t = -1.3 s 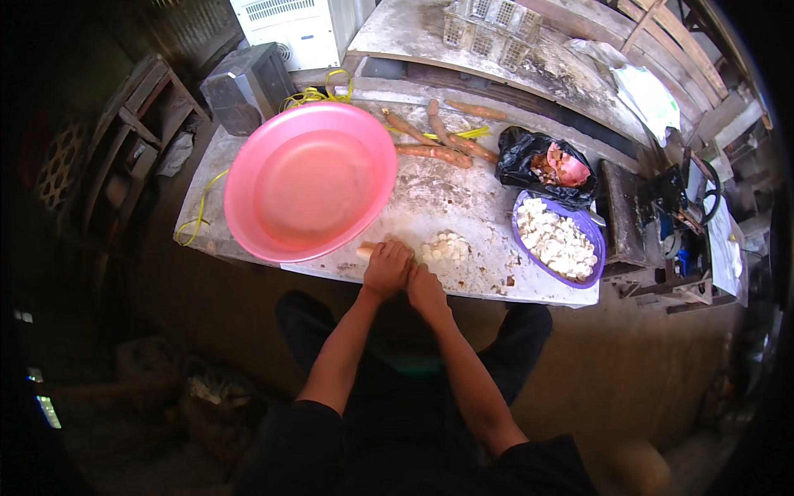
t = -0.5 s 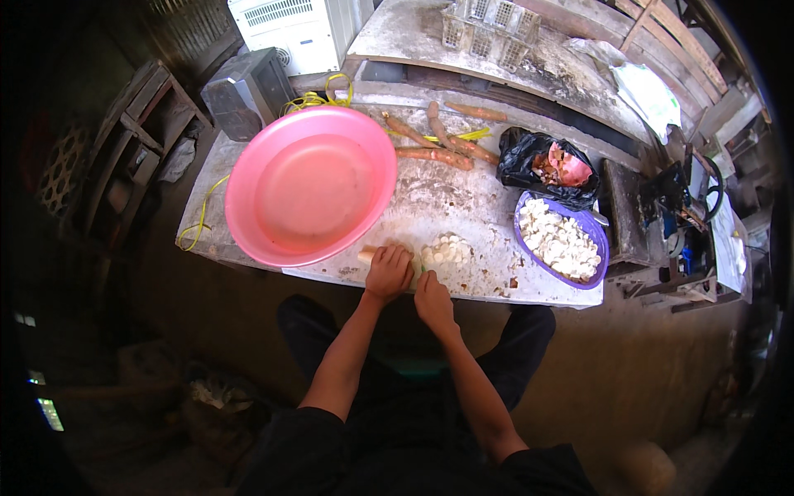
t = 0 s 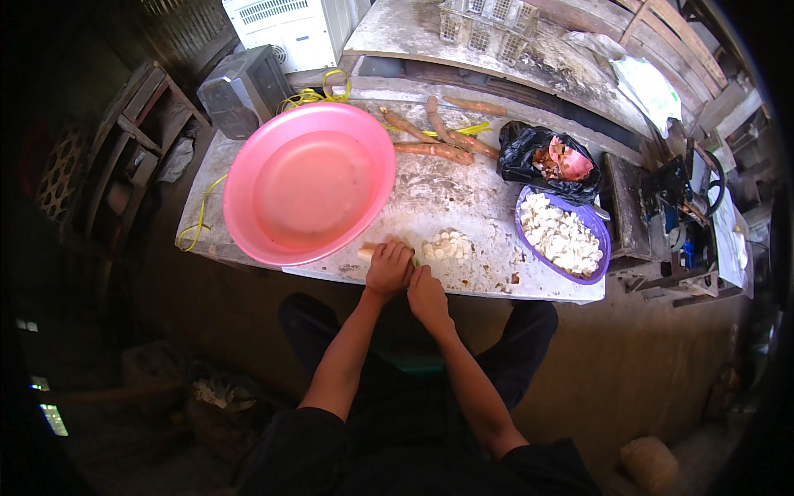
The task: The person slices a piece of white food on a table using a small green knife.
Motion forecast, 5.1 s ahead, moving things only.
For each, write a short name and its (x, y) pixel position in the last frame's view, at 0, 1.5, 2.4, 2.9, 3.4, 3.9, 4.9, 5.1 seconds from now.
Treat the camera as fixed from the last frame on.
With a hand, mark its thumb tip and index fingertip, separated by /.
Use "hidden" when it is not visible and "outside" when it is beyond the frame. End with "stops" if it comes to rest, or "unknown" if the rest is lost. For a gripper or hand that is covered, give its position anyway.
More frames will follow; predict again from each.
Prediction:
small green knife: (416, 263) (415, 262) (435, 258) (445, 259) hidden hidden (424, 265) (421, 264)
right hand: (415, 274)/(420, 281) (414, 272)/(420, 281) (434, 271)/(436, 274) (441, 273)/(450, 248) (442, 272)/(446, 243) (442, 275)/(446, 246) (423, 284)/(428, 271) (420, 285)/(426, 272)

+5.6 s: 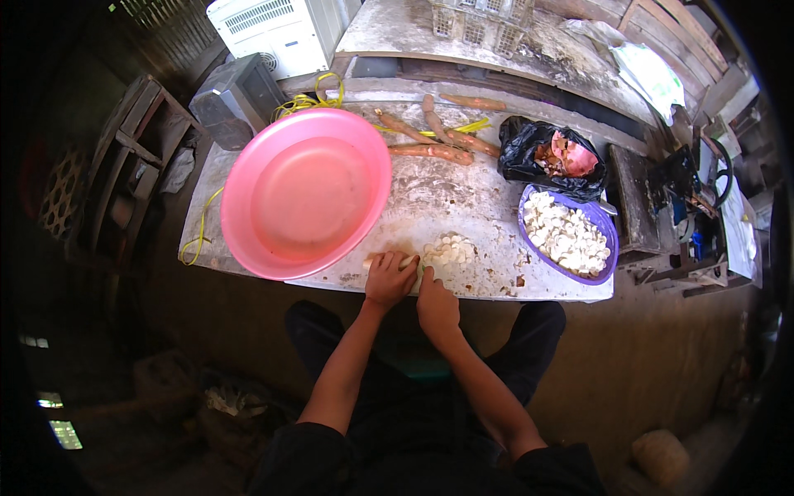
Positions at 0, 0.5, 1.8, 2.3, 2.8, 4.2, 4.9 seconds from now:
right hand: (425, 297)/(431, 280) (427, 288)/(431, 281) (426, 292)/(431, 281) (425, 290)/(430, 280) (423, 287)/(427, 283) (421, 288)/(428, 283) (424, 280)/(429, 278)

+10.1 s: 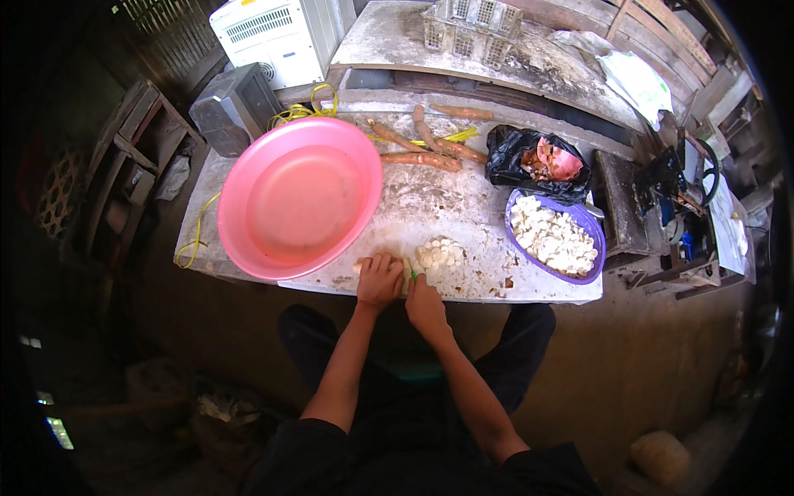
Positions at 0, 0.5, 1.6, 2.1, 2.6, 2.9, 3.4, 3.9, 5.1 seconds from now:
small green knife: (412, 274) (416, 276) (428, 273) (409, 278) stops

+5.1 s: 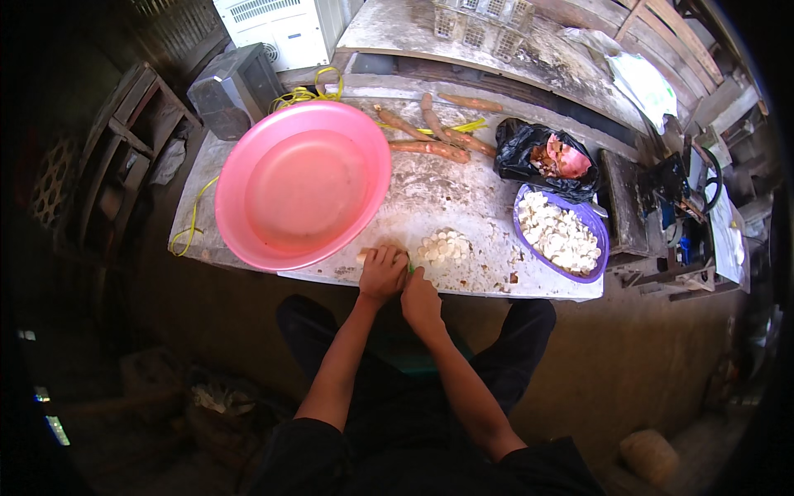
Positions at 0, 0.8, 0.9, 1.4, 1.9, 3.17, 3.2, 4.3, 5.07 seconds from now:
small green knife: (409, 267) (435, 257) (436, 256) (451, 258) (456, 256) (420, 256) (418, 257) (412, 263) (412, 261)
peeled white cassava piece: (376, 257) (372, 252) (372, 253) (372, 255) (372, 254) (384, 242) (384, 242) (384, 254) (385, 253)
left hand: (406, 267)/(403, 259) (401, 263)/(398, 255) (401, 263)/(397, 255) (399, 264)/(396, 257) (400, 264)/(397, 256) (396, 253)/(395, 241) (397, 253)/(397, 242) (401, 266)/(403, 254) (403, 266)/(405, 254)
right hand: (410, 285)/(416, 284) (428, 267)/(437, 262) (430, 268)/(439, 260) (442, 276)/(443, 248) (443, 276)/(448, 246) (422, 272)/(426, 262) (421, 273)/(424, 263) (416, 276)/(418, 279) (418, 274)/(420, 277)

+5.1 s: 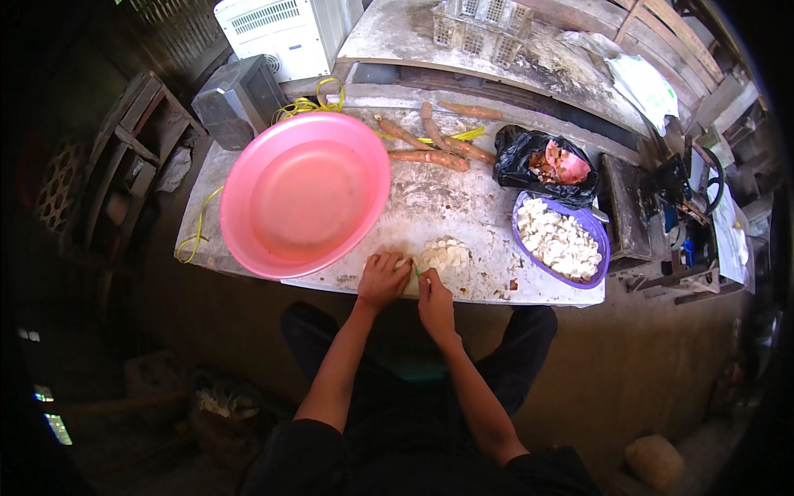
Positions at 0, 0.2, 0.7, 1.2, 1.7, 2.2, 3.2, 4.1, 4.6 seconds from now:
small green knife: (417, 272) (416, 272) (420, 270) (414, 272) (415, 267) (411, 260) (443, 272) (447, 263) (422, 269)
right hand: (422, 284)/(424, 287) (422, 283)/(424, 286) (426, 282)/(428, 284) (420, 283)/(422, 285) (419, 278)/(422, 280) (414, 272)/(418, 273) (440, 284)/(441, 266) (445, 280)/(453, 259) (425, 280)/(427, 286)

